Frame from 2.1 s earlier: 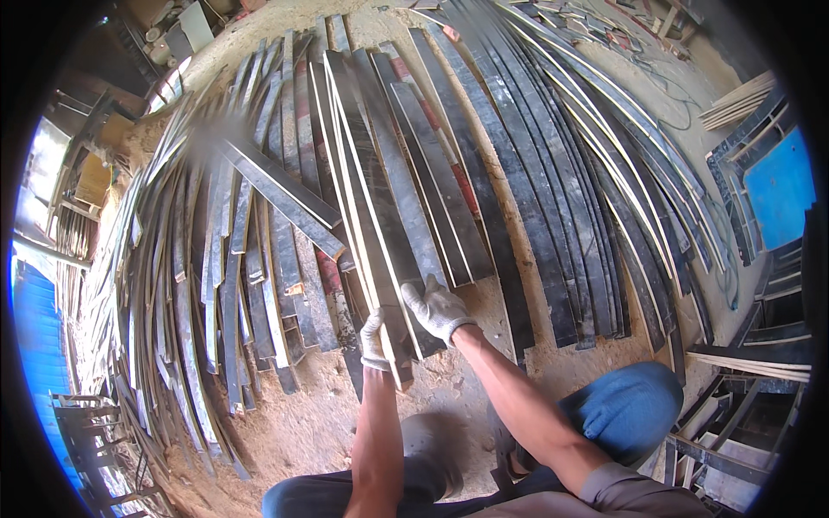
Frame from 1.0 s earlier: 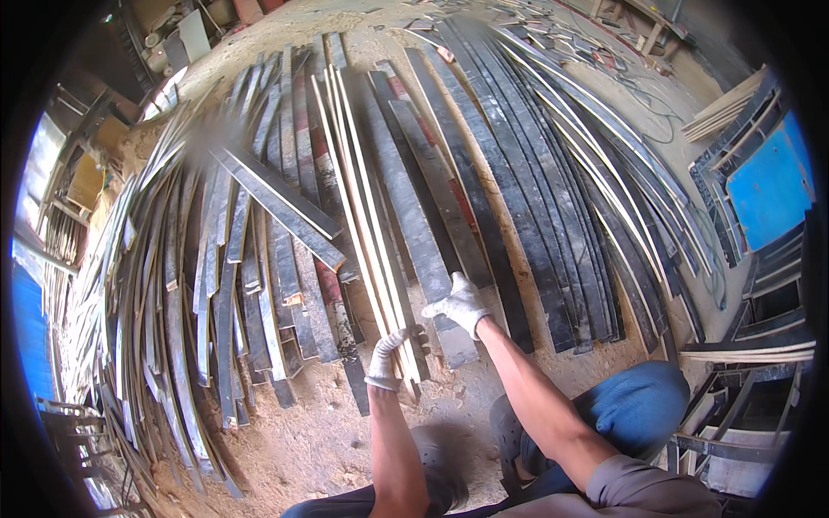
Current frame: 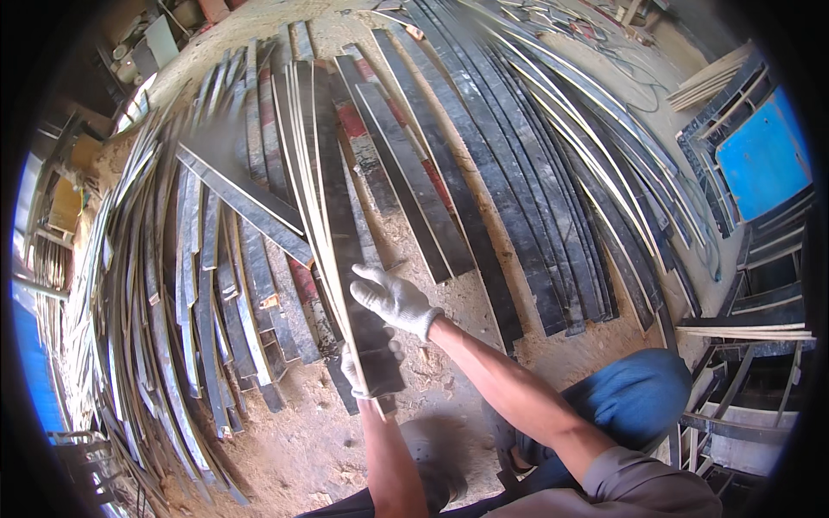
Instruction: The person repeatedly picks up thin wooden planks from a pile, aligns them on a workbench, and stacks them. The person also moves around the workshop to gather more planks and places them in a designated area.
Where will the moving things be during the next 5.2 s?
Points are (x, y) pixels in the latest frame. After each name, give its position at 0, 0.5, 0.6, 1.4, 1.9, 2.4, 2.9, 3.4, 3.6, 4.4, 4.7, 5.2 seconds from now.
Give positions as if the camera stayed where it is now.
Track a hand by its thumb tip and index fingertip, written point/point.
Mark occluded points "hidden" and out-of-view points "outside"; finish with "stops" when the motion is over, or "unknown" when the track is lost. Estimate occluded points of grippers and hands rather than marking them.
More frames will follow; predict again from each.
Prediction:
bundle of thin dark-faced planks: (328, 236) (332, 224) (344, 215) (254, 127) hidden hidden hidden hidden hidden hidden hidden hidden
plank with red and white stripes: (409, 168) (404, 139) (422, 144) (398, 134) (398, 134) (398, 134) (398, 134) (398, 134) (398, 134) hidden hidden hidden
left hand: (344, 345)/(371, 317) (341, 330)/(381, 303) (350, 323)/(389, 299) outside unknown
right hand: (352, 293)/(358, 268) (450, 228)/(462, 218) (466, 221)/(473, 216) (180, 499)/(323, 329) unknown

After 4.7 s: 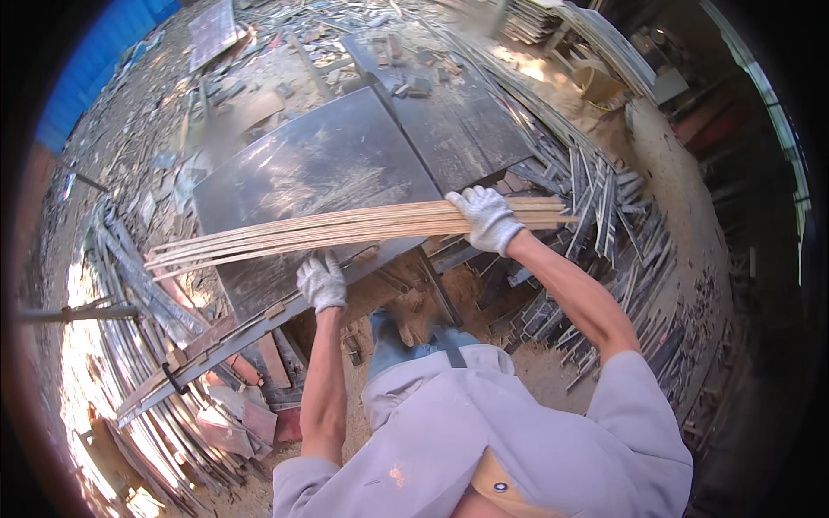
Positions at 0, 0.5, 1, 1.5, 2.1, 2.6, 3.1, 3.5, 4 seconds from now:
bundle of thin dark-faced planks: (352, 228) (343, 207) (369, 235) (403, 213) (408, 216) (401, 214) (378, 231) (376, 233) (398, 205)
left hand: (327, 250)/(318, 254) (355, 281)/(350, 288) (358, 259)/(350, 217) (360, 252)/(356, 213) (364, 262)/(358, 214) (361, 260)/(352, 210) (356, 256)/(350, 211) (358, 252)/(348, 208) (367, 250)/(354, 206)
right hand: (469, 223)/(453, 197) (403, 196)/(384, 178) (399, 226)/(382, 209) (483, 188)/(474, 172) (474, 187)/(466, 180) (468, 184)/(459, 180) (473, 170)/(467, 165) (484, 190)/(482, 183) (463, 179)/(461, 182)

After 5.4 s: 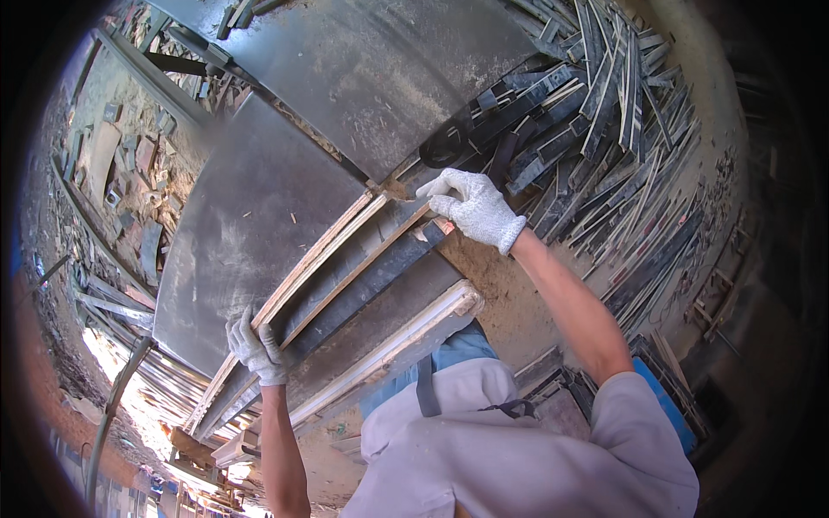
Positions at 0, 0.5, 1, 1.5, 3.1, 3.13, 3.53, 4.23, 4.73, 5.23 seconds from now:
bundle of thin dark-faced planks: (291, 295) (277, 306) (284, 303) (279, 306) (287, 315) (286, 315) (284, 317) (291, 343) (290, 338) (251, 318)
left hand: (266, 323)/(246, 309) (268, 325)/(241, 309) (279, 330)/(248, 316) (277, 331)/(248, 319) (287, 355)/(254, 331) (286, 354)/(254, 331) (287, 347)/(252, 331) (281, 352)/(259, 328) (283, 359)/(262, 333) (252, 336)/(225, 312)
right hand: (431, 200)/(431, 201) (421, 196)/(428, 198) (429, 212)/(435, 183) (450, 231)/(443, 211) (396, 264)/(411, 250) (396, 268)/(410, 256) (390, 250)/(402, 254) (383, 284)/(402, 269) (334, 305)/(303, 280) (295, 277)/(270, 256)

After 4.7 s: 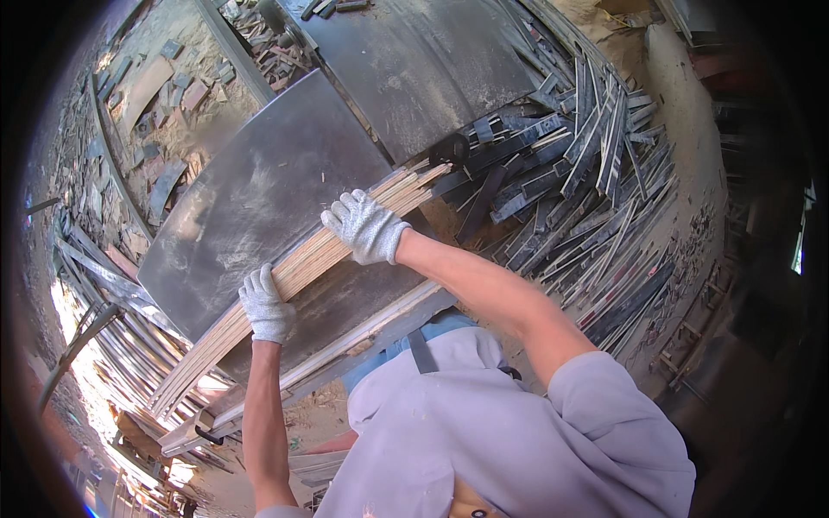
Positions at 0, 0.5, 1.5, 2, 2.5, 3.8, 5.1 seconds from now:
bundle of thin dark-faced planks: (297, 269) (267, 238) (215, 165) (204, 145) (197, 125) (185, 99) (431, 355)
left hand: (278, 298)/(268, 262) (256, 265)/(241, 230) (205, 202)/(193, 166) (201, 184)/(184, 149) (187, 164)/(176, 131) (184, 133)/(163, 108) (331, 383)/(339, 342)
right hand: (349, 241)/(329, 211) (324, 204)/(309, 180) (266, 137)/(252, 103) (253, 122)/(244, 87) (242, 103)/(236, 73) (225, 76)/(222, 48) (532, 334)/(532, 319)

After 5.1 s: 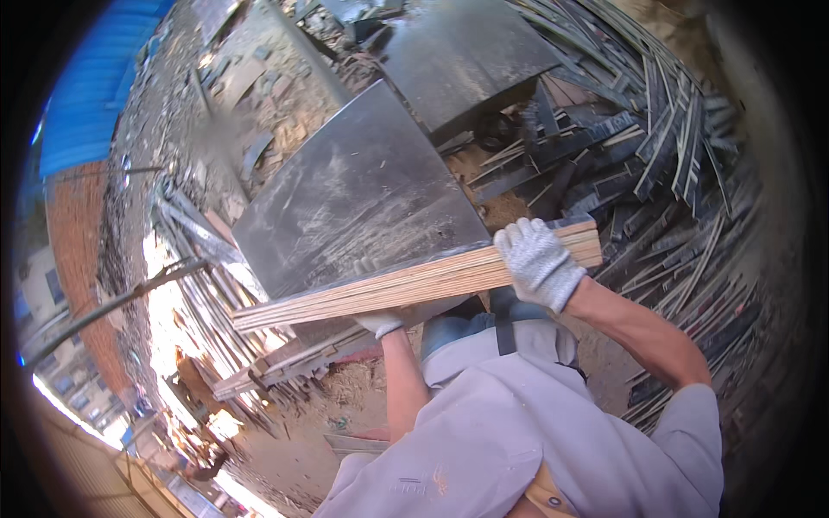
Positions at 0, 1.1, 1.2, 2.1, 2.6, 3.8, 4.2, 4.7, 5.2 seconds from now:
bundle of thin dark-faced planks: (414, 282) (431, 419) (438, 398) (397, 329) (361, 314) (419, 279) (360, 306) (462, 292) (462, 292)
long black-faced plank: hidden hidden hidden hidden hidden hidden hidden (308, 271) (294, 286)
left hand: (337, 303)/(354, 272) (417, 439)/(391, 417) (417, 429)/(394, 409) (368, 353)/(359, 336) (333, 335)/(326, 328) (366, 323)/(355, 303) (330, 326)/(321, 307) (284, 300)/(277, 282) (283, 307)/(262, 284)
right hand: (508, 269)/(503, 247) (594, 392)/(583, 318) (599, 342)/(586, 302) (566, 227)/(555, 220) (528, 215)/(517, 211) (524, 226)/(508, 204) (539, 219)/(504, 190) (432, 180)/(400, 163) (406, 216)/(382, 192)

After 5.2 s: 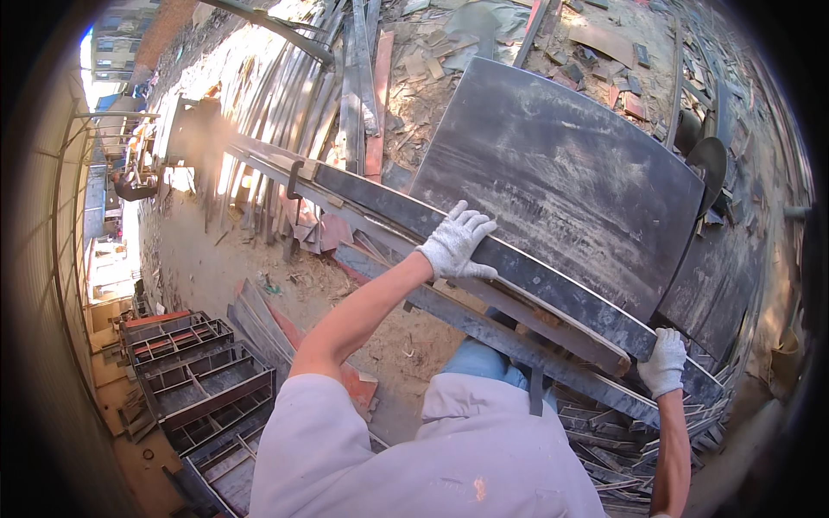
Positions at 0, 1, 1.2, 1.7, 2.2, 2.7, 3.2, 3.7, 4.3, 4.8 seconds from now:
long black-faced plank: (518, 268) (601, 295) (594, 294) (533, 273) (546, 286) (544, 278) (574, 283) (607, 305) (637, 237) (660, 172)
left hand: (494, 276)/(495, 225) (585, 282)/(588, 270) (579, 275)/(580, 267) (579, 287)/(577, 277) (572, 310)/(578, 289) (594, 301)/(592, 285) (593, 297)/(598, 278) (597, 292)/(604, 277) (630, 224)/(633, 215) (649, 153)/(648, 146)
right hand: (642, 355)/(656, 331) (652, 333)/(657, 313) (672, 351)/(682, 322) (675, 374)/(685, 354) (700, 381)/(708, 370) (701, 367)/(712, 375) (681, 349)/(690, 352) (682, 362)/(688, 347) (711, 312)/(715, 297) (733, 250)/(733, 237)

